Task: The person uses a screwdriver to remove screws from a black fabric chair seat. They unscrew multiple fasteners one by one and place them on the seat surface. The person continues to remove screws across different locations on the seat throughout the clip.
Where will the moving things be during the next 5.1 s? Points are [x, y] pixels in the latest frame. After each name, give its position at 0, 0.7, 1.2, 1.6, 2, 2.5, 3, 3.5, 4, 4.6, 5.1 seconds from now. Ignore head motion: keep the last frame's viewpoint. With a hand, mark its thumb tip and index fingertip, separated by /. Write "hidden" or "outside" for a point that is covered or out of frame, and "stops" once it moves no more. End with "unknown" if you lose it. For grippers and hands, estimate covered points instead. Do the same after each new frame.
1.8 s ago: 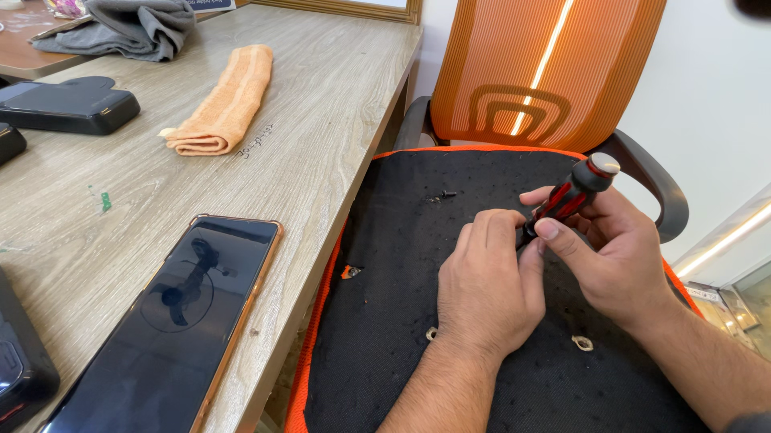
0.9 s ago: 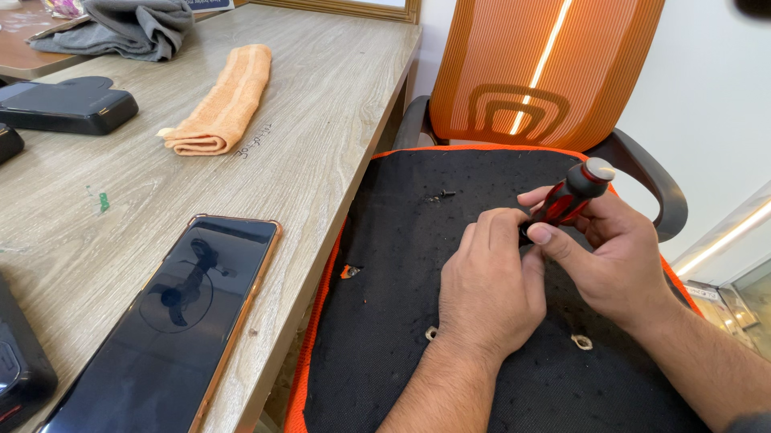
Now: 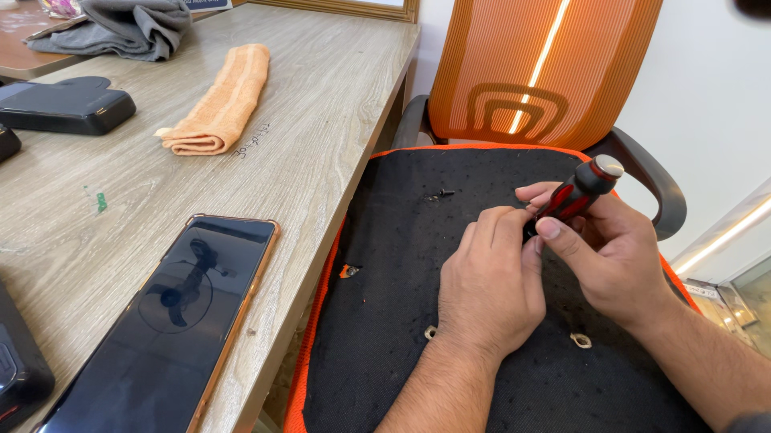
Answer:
red and black screwdriver: [565, 203] [564, 207] [550, 200] [557, 207] [555, 210] [558, 206] [562, 211] [562, 207] [580, 198] [555, 199] [546, 212]
left hand: [540, 245]/[529, 216] [544, 254]/[520, 227] [535, 242]/[519, 218] [539, 256]/[523, 221] [538, 253]/[525, 224] [538, 246]/[526, 216] [543, 250]/[518, 220] [543, 250]/[521, 223] [542, 255]/[508, 222] [532, 276]/[506, 246] [534, 277]/[506, 247]
right hand: [548, 226]/[542, 202] [542, 228]/[541, 209] [542, 225]/[530, 197] [536, 232]/[534, 206] [541, 234]/[534, 208] [544, 233]/[536, 199] [541, 234]/[544, 198] [544, 231]/[545, 205] [565, 207]/[555, 192] [539, 211]/[534, 182] [530, 218]/[525, 197]

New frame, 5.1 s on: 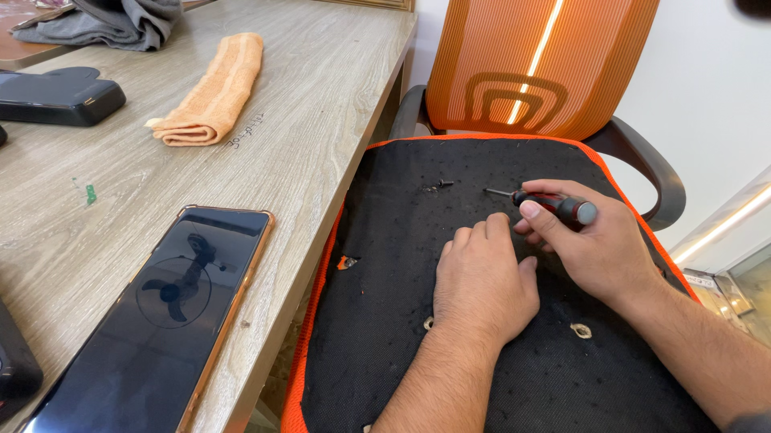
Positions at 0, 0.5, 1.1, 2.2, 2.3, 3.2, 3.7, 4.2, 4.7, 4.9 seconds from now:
red and black screwdriver: [545, 203] [549, 193] [542, 192] [545, 196] [548, 191] [540, 197] [544, 193] [533, 205] [522, 211] [536, 191]
left hand: [532, 269]/[504, 240] [539, 259]/[497, 213] [524, 269]/[499, 238] [520, 268]/[503, 248] [520, 268]/[499, 239] [524, 266]/[503, 237] [523, 269]/[496, 234] [524, 262]/[488, 214] [528, 258]/[496, 238] [518, 257]/[496, 251]
right hand: [528, 209]/[523, 189] [530, 210]/[531, 179] [528, 211]/[530, 179] [536, 206]/[534, 188] [538, 204]/[536, 184] [534, 209]/[530, 185] [544, 202]/[542, 181] [542, 210]/[534, 195] [531, 224]/[527, 204] [546, 202]/[547, 181]

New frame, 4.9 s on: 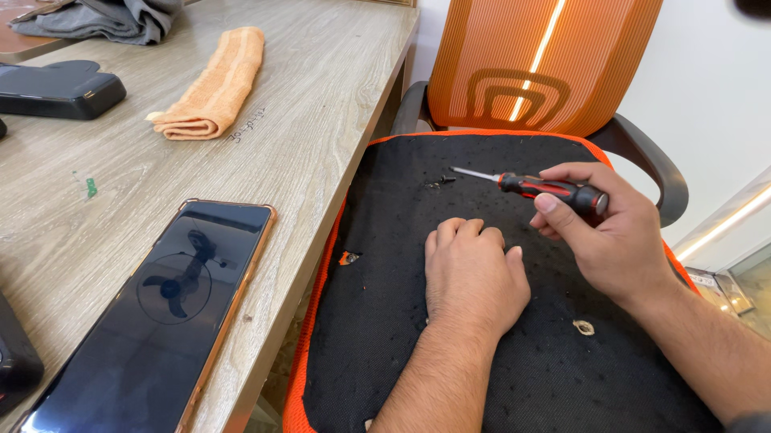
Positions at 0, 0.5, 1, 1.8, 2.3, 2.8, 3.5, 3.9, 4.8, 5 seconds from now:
red and black screwdriver: [536, 188] [536, 197] [587, 194] [610, 196] [577, 174] [541, 179] [557, 186] [557, 187] [556, 188] [564, 189]
left hand: [518, 253]/[496, 247] [513, 261]/[485, 239] [512, 251]/[485, 235] [515, 232]/[500, 239] [537, 252]/[527, 256] [531, 256]/[523, 258] [533, 263]/[525, 253] [533, 265]/[526, 256] [535, 260]/[526, 253] [537, 260]/[529, 255]
right hand: [546, 198]/[547, 178] [550, 196]/[548, 185] [650, 165]/[617, 182] [692, 159]/[645, 185] [545, 205]/[525, 201] [540, 210]/[527, 204] [532, 217]/[529, 207] [544, 217]/[532, 201] [581, 197]/[558, 171] [560, 199]/[553, 179]

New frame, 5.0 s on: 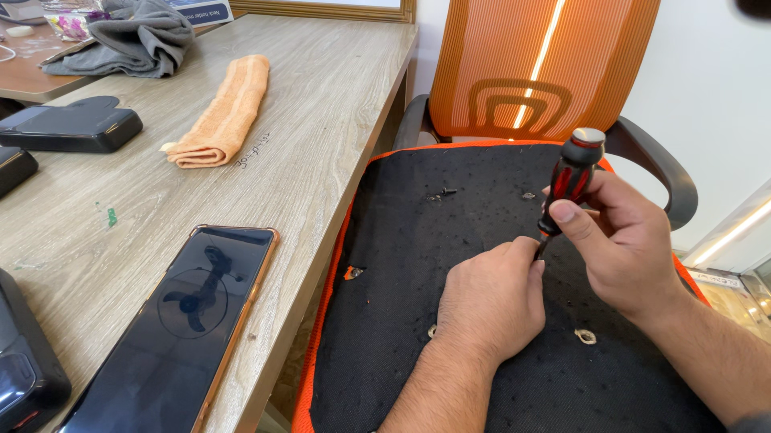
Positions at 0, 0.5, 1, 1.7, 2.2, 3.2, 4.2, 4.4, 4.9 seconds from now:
red and black screwdriver: [564, 196] [578, 193] [572, 187] [580, 189] [552, 189] [580, 197] [606, 218] [595, 200] [591, 207]
right hand: [560, 206]/[553, 187] [566, 197]/[572, 180] [564, 197]/[550, 182] [557, 202]/[546, 182] [557, 210]/[534, 196] [552, 204]/[548, 198] [563, 210]/[569, 192] [548, 207]/[554, 165] [556, 211]/[563, 198]

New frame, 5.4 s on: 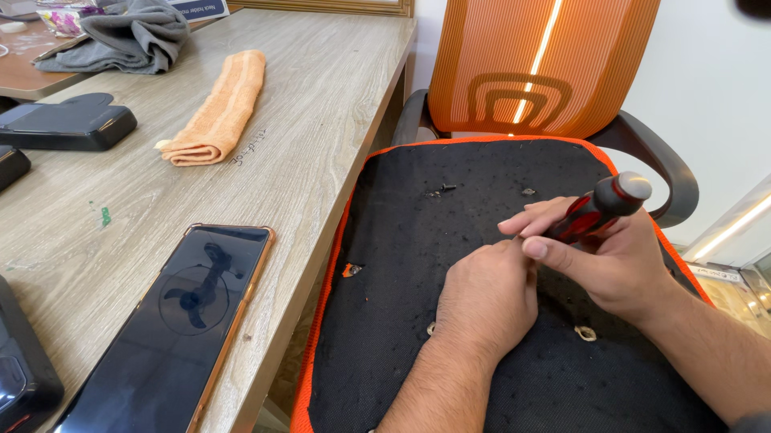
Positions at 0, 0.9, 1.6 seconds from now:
red and black screwdriver: [577, 223] [583, 195] [556, 185]
left hand: [533, 263]/[529, 261] [544, 253]/[532, 259] [535, 250]/[524, 253]
right hand: [529, 243]/[517, 224] [543, 203]/[543, 206] [548, 225]/[534, 207]

